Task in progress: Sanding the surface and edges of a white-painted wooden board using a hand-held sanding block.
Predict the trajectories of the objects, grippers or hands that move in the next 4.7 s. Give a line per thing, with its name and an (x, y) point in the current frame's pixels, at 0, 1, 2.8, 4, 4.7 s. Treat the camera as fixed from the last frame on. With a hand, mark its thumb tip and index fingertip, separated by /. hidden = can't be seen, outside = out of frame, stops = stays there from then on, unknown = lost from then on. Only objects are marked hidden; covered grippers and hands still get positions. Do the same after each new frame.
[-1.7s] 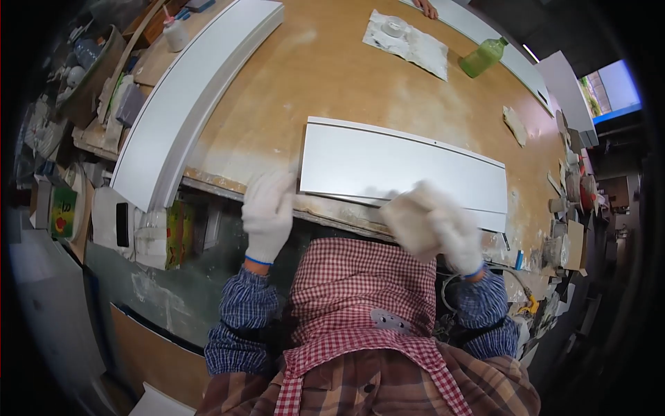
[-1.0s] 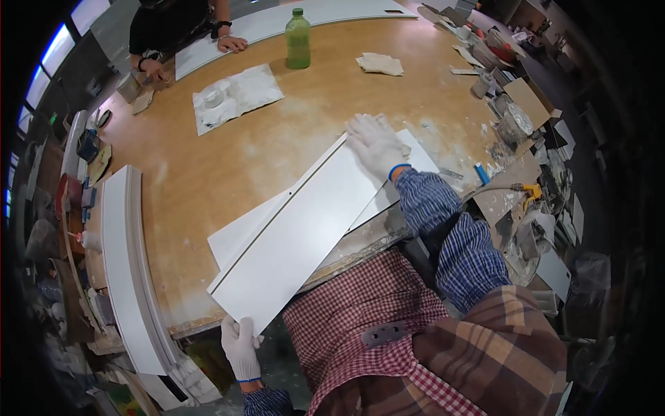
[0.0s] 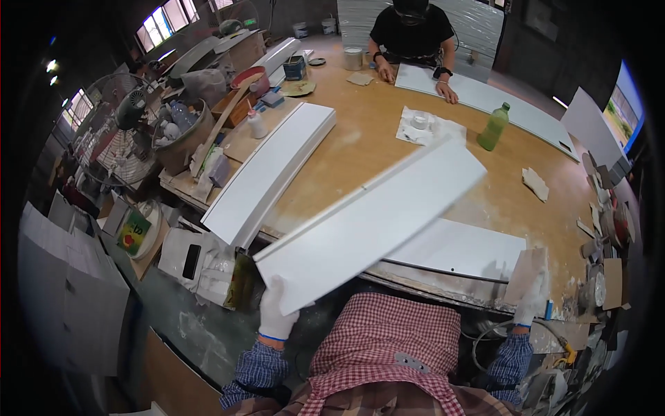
beige sanding pad: (525, 277) (499, 289) (404, 243) (420, 231) (390, 223)
white grooved board: (376, 220) (256, 165) stops
white grooved board: (452, 248) (452, 248) (457, 250) (448, 244) (436, 240)
left hand: (273, 276)/(292, 271) (206, 215)/(218, 216) (326, 212)/(327, 183) (357, 236)/(348, 215) (367, 265)/(350, 228)
right hand: (540, 273)/(540, 266) (517, 295)/(521, 288) (388, 252)/(395, 239) (394, 233)/(402, 220) (371, 234)/(377, 213)

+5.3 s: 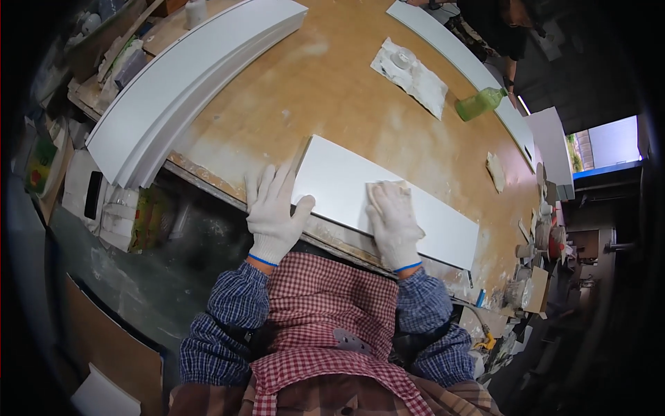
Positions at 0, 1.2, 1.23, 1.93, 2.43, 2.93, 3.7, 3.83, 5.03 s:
beige sanding pad: (389, 198) (350, 165) (364, 167) (371, 176) (380, 183) (430, 219) (458, 249) (422, 236) (374, 218)
left hand: (308, 202)/(289, 170) (307, 202)/(293, 175) (307, 203)/(292, 175) (310, 203)/(295, 177) (307, 205)/(293, 174) (280, 196)/(278, 170) (274, 187)/(268, 162) (276, 187)/(271, 162) (326, 149)/(333, 142)
right hand: (369, 208)/(371, 190) (341, 181)/(336, 166) (351, 185)/(346, 170) (354, 188)/(353, 170) (353, 193)/(361, 171) (409, 207)/(422, 194) (439, 231)/(450, 223) (405, 229)/(417, 216) (344, 247)/(343, 215)

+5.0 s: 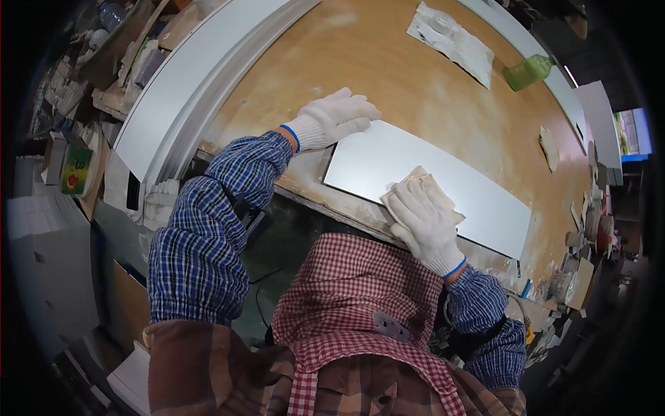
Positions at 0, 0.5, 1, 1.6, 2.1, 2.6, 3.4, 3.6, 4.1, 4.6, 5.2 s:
beige sanding pad: (421, 200) (411, 194) (428, 204) (520, 241) (515, 245) (505, 217) (441, 195) (514, 224) (452, 183) (415, 145) (519, 235)
white grooved board: (436, 187) (435, 185) (443, 188) (446, 195) (448, 191) (446, 193) (446, 190) (439, 181) (452, 194) (450, 191) (458, 190)
left hand: (368, 124)/(376, 117) (371, 128)/(378, 118) (368, 126)/(377, 118) (339, 114)/(350, 105) (334, 111)/(342, 101) (334, 113)/(344, 106) (243, 79)/(262, 72) (211, 113)/(229, 100) (335, 136)/(335, 109) (271, 152)/(262, 130) (387, 156)/(393, 128)
right hand: (389, 229)/(388, 196) (380, 228)/(374, 192) (389, 228)/(390, 197) (497, 231)/(512, 220) (494, 231)/(507, 219) (480, 206)/(494, 191) (398, 206)/(405, 185) (493, 211)/(505, 199) (431, 175)/(442, 165) (387, 148)/(398, 127) (508, 227)/(517, 217)

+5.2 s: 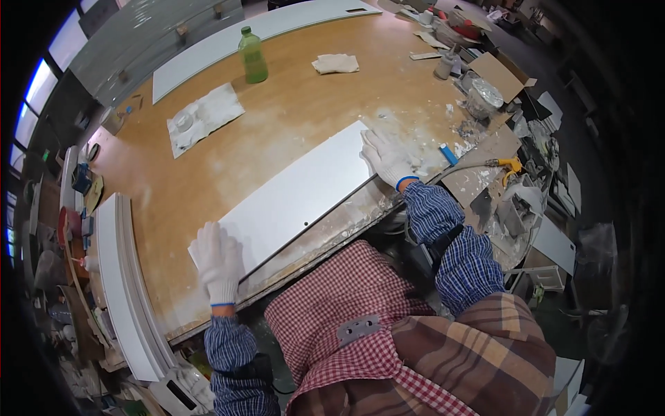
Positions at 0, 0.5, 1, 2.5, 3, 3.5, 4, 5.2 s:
beige sanding pad: (378, 146) (366, 137) (416, 196) (419, 185) (289, 208) (308, 203) (325, 189) (345, 159)
white grooved board: (290, 200) (291, 208) (288, 206) (294, 212) (298, 204) (301, 198) (300, 196) (292, 213)
left hand: (232, 245)/(216, 228) (280, 272)/(255, 245) (248, 272)/(212, 243) (228, 245)/(227, 245) (240, 270)/(225, 254) (240, 269)/(225, 253) (238, 268)/(223, 252) (248, 301)/(219, 291)
right hand: (361, 156)/(361, 140) (353, 144)/(351, 131) (425, 185)/(423, 169) (427, 174)/(414, 161) (281, 227)/(269, 207) (301, 204)/(301, 190) (321, 190)/(313, 175) (321, 181)/(319, 163)

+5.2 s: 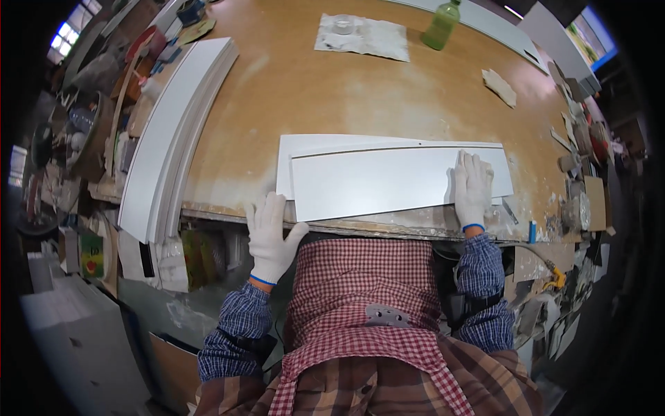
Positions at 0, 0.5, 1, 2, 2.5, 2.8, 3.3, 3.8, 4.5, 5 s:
beige sanding pad: (472, 172) (429, 155) (358, 172) (324, 149) (348, 144) (310, 193) (326, 191) (330, 188) (432, 144) (445, 165)
white grooved board: (403, 179) (387, 169) (358, 172) (347, 170) (361, 165) (349, 169) (358, 167) (359, 168) (391, 170) (400, 171)
left hand: (298, 224)/(279, 196) (299, 216)/(279, 192) (435, 181)/(432, 172) (444, 197)/(447, 177) (437, 199)/(443, 182) (452, 209)/(454, 185) (453, 205)/(453, 187) (451, 201)/(451, 184) (427, 209)/(434, 192) (276, 180)/(246, 165)
right hand: (441, 172)/(448, 156) (403, 157)/(406, 138) (356, 200)/(341, 176) (316, 170)/(310, 141) (325, 165)/(323, 139) (312, 229)/(291, 205) (334, 231)/(302, 208) (336, 229)/(308, 205) (406, 146)/(408, 129) (417, 165)/(425, 149)

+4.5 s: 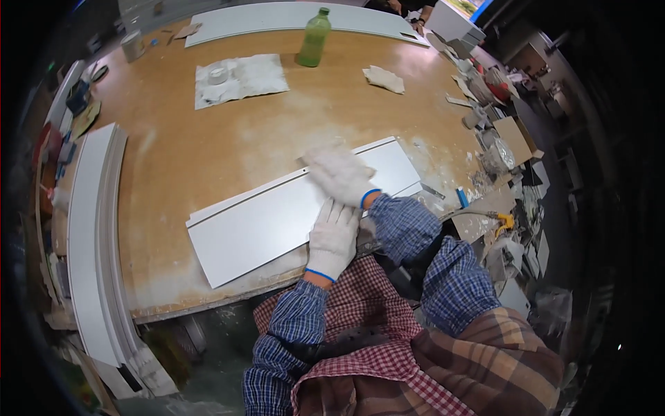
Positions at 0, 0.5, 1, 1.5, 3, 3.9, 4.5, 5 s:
beige sanding pad: (335, 166) (354, 178) (432, 196) (420, 198) (386, 181) (217, 241) (342, 199) (385, 165)
white grooved board: (303, 212) (312, 204) (306, 228) (191, 259) (84, 249) stops
white board with drilled hole: (234, 201) (234, 201) (234, 201) (234, 201) (302, 210) (309, 208) (308, 209) (304, 213)
left hand: (353, 229)/(353, 210) (201, 259)/(168, 254) (229, 256)/(238, 247) (140, 353)/(158, 339) (202, 255)/(187, 236) (164, 266)/(151, 247) (149, 272)/(154, 241) (213, 244)/(200, 221)
right hand: (309, 179)/(306, 160) (327, 191)/(329, 171) (436, 194)/(439, 180) (439, 197)/(438, 185) (365, 180)/(371, 165) (203, 268)/(190, 245) (324, 211)/(319, 186) (366, 166)/(368, 148)

